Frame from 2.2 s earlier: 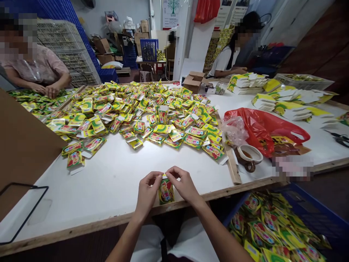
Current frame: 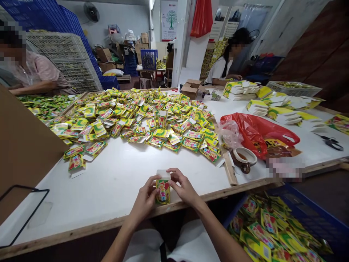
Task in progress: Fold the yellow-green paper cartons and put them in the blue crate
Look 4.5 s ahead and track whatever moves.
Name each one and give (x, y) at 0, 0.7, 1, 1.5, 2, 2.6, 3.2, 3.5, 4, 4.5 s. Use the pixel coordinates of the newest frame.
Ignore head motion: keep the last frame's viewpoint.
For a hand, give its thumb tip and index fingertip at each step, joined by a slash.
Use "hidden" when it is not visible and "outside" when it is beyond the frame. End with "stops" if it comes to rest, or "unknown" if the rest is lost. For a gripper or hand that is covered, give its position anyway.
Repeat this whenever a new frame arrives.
yellow-green paper carton: (137, 139) (137, 139) (137, 139) (137, 139) (135, 138) (168, 185) (173, 188) (173, 189) (172, 189) hidden
left hand: (161, 188)/(162, 178) (159, 184)/(161, 182) (158, 180)/(159, 180) (158, 185)/(161, 183) (139, 143)/(141, 140) (166, 182)/(162, 173) (168, 183)/(171, 176) (170, 182)/(171, 180) (169, 183)/(171, 181) (167, 183)/(168, 183)
right hand: (169, 181)/(167, 173) (164, 181)/(161, 180) (162, 178)/(161, 178) (164, 182)/(161, 183) (253, 202)/(251, 201) (167, 183)/(168, 175) (178, 177)/(175, 174) (175, 180)/(172, 179) (174, 181)/(171, 180) (190, 154)/(185, 148)

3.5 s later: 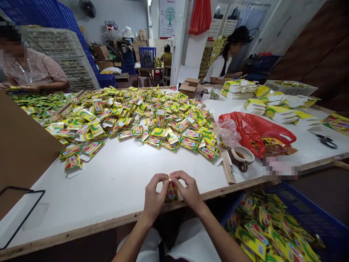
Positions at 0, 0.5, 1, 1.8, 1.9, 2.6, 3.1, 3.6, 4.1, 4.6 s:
yellow-green paper carton: (170, 145) (170, 145) (170, 145) (170, 145) (170, 145) (170, 145) (170, 145) (168, 153) (164, 189) (165, 189)
left hand: (168, 181)/(169, 180) (167, 183)/(169, 180) (165, 183)/(166, 183) (161, 184)/(161, 179) (160, 183)/(160, 180) (159, 179)/(160, 178) (157, 183)/(158, 180) (156, 183)/(154, 178) (163, 185)/(165, 178) (162, 183)/(165, 177)
right hand: (173, 179)/(170, 179) (173, 180)/(169, 180) (188, 153)/(183, 147) (167, 179)/(167, 177) (166, 179)/(164, 181) (164, 176)/(162, 178) (210, 176)/(210, 177) (169, 159)/(172, 150) (172, 180)/(169, 173) (169, 179)/(167, 177)

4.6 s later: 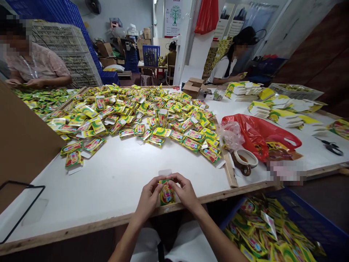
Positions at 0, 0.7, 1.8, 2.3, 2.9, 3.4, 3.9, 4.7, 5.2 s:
heap of yellow-green cartons: (139, 116) (139, 116) (139, 116) (120, 122) (133, 145) (139, 154) (143, 145) stops
yellow-green paper carton: hidden hidden hidden hidden (147, 159) (147, 159) (151, 192) (165, 189) (163, 191)
yellow-green paper carton: hidden hidden hidden (108, 116) (127, 149) (129, 172) stops
left hand: (163, 184)/(166, 177) (164, 180)/(165, 179) (106, 112)/(102, 110) unknown
right hand: (170, 180)/(169, 178) (168, 178)/(166, 179) (140, 111)/(143, 106) (124, 94)/(130, 94) (135, 115)/(140, 114) (155, 128)/(155, 120) (154, 193)/(156, 182) (175, 184)/(169, 182) (169, 184)/(167, 183)

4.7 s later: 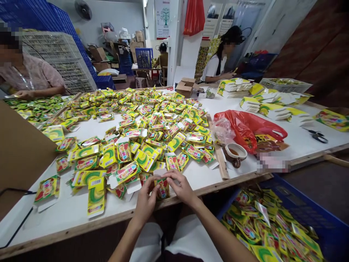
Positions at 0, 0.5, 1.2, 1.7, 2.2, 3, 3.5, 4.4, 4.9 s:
yellow-green paper carton: (161, 186) (160, 189) (239, 194) hidden hidden hidden hidden hidden hidden
yellow-green paper carton: (125, 173) (125, 173) (126, 173) (159, 188) (158, 189) (157, 187) (158, 188) hidden hidden
yellow-green paper carton: (172, 163) (172, 163) (172, 163) (172, 163) (172, 163) (172, 163) (172, 163) (170, 180) (168, 183)
left hand: (159, 185)/(160, 180) (156, 183)/(158, 179) (126, 180)/(119, 177) (149, 191)/(154, 191) (156, 190)/(153, 181) (159, 184)/(158, 179) (158, 183)/(158, 178) (168, 181)/(163, 169) (164, 179)/(163, 171)
right hand: (167, 179)/(162, 178) (162, 180)/(159, 179) (243, 188)/(239, 186) (173, 190)/(170, 181) (171, 189)/(168, 177) (163, 182)/(162, 180) (165, 181)/(161, 180) (177, 183)/(178, 176) (173, 174)/(171, 170)

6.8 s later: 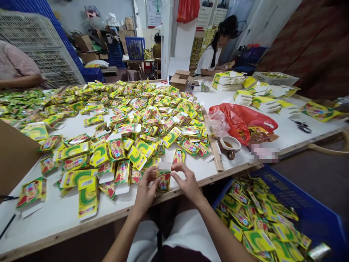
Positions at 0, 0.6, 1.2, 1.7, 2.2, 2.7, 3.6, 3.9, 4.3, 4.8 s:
yellow-green paper carton: hidden hidden hidden (129, 163) (162, 181) (162, 183) (161, 184) hidden hidden hidden
yellow-green paper carton: (178, 158) (178, 158) (178, 158) (178, 158) (178, 158) (178, 158) (178, 158) (178, 158) (177, 160) (159, 182)
left hand: (160, 178)/(158, 168) (157, 179)/(158, 174) (156, 180)/(159, 177) (131, 162)/(131, 158) (158, 178)/(154, 170) (159, 180)/(160, 173) (159, 181)/(161, 175) (158, 180)/(158, 176) (162, 186)/(161, 177) (159, 179)/(149, 172)
right hand: (172, 171)/(171, 168) (162, 175)/(159, 174) (163, 176)/(160, 176) (236, 185)/(233, 182) (169, 178)/(167, 173) (166, 174)/(162, 171) (166, 176)/(163, 175) (207, 171)/(205, 169) (176, 162)/(176, 164) (168, 176)/(168, 172)

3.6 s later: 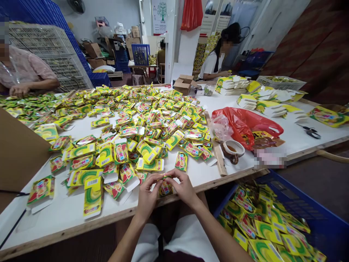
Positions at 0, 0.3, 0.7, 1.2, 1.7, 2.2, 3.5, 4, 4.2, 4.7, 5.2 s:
yellow-green paper carton: (182, 162) (182, 162) (180, 162) (163, 183) (166, 184) (166, 182) hidden hidden hidden hidden hidden
yellow-green paper carton: (147, 151) (147, 151) (147, 151) (147, 151) (147, 151) (147, 151) (146, 151) (167, 174) (165, 180) (166, 183) (168, 183)
left hand: (163, 182)/(165, 176) (162, 181)/(162, 177) (166, 188)/(165, 178) (163, 181)/(153, 173) (161, 179)/(161, 170) (161, 179)/(162, 171) (152, 159)/(148, 151) (166, 182)/(160, 174) (161, 180)/(157, 169) (163, 181)/(163, 171) (164, 175)/(165, 173)
right hand: (169, 177)/(167, 177) (210, 174)/(209, 172) (179, 165)/(180, 166) (171, 178)/(171, 174) (169, 174)/(166, 174) (169, 172)/(167, 169) (234, 190)/(232, 189) (173, 173)/(178, 166) (171, 178)/(172, 169) (170, 172)/(167, 171) (169, 173)/(167, 173)

